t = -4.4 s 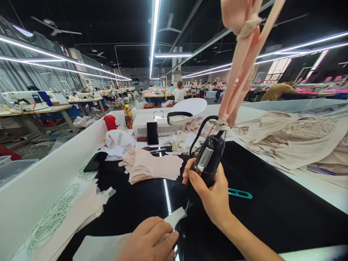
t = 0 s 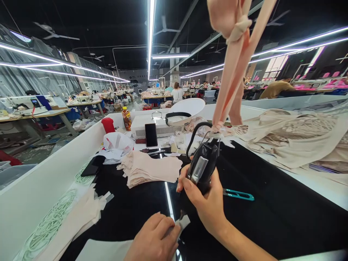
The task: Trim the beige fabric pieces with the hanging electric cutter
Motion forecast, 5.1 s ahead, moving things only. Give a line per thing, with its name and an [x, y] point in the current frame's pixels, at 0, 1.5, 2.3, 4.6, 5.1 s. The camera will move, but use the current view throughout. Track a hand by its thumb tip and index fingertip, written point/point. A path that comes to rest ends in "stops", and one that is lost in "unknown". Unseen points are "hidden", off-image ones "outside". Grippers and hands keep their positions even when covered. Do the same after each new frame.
black electric cutter: [201, 171] [207, 180] [210, 178] [207, 186] [200, 183]
right hand: [180, 176]/[189, 171] [186, 180]/[198, 173] [191, 179]/[201, 169] [185, 186]/[196, 181] [181, 186]/[189, 184]

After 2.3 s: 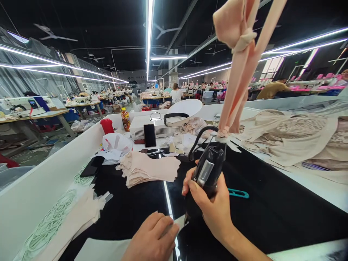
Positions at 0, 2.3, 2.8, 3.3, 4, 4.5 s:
black electric cutter: [206, 176] [202, 183] [196, 181] [203, 187] [209, 193] [210, 196]
pale beige fabric piece: [126, 249] hidden hidden [141, 250] stops
right hand: [187, 177]/[197, 168] [181, 184]/[192, 179] [177, 184]/[185, 182] [180, 192]/[191, 187] [183, 198]/[196, 195] [182, 201]/[195, 194]

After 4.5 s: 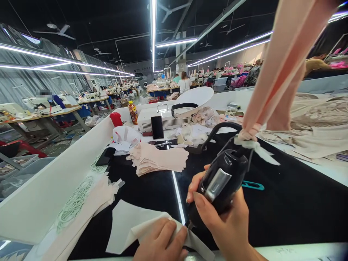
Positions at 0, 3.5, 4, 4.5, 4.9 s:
black electric cutter: [220, 185] [202, 173] [214, 178] [225, 177] [224, 177]
pale beige fabric piece: [150, 228] hidden hidden [155, 221] [154, 220]
right hand: [191, 189]/[203, 183] [178, 180]/[189, 155] [190, 179]/[201, 163] [196, 176]/[211, 166] [194, 179]/[208, 168]

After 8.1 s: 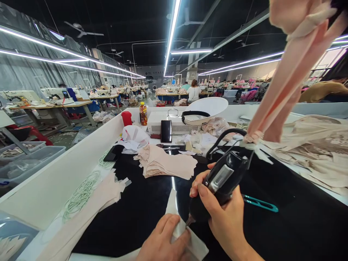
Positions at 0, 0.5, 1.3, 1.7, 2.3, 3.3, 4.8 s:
black electric cutter: [220, 183] [213, 177] [225, 184] [224, 186] [221, 184] [211, 175] [227, 158]
pale beige fabric piece: [177, 231] [177, 231] [185, 242] [186, 242] [187, 241] [187, 238] [174, 219]
left hand: [190, 249]/[187, 231] [189, 241]/[185, 229] [174, 221]/[182, 224] unknown
right hand: [196, 180]/[210, 171] [192, 176]/[205, 167] [197, 184]/[210, 175] [196, 184]/[209, 175] [197, 181]/[210, 173] [189, 173]/[201, 166] [231, 170]/[250, 156]

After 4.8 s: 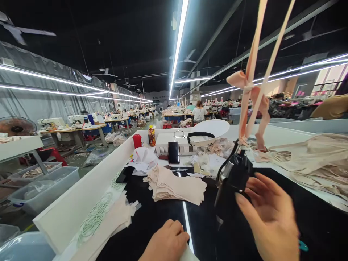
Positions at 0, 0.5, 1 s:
black electric cutter: [233, 181] [271, 181] [271, 181]
pale beige fabric piece: [188, 254] [180, 242] [172, 228]

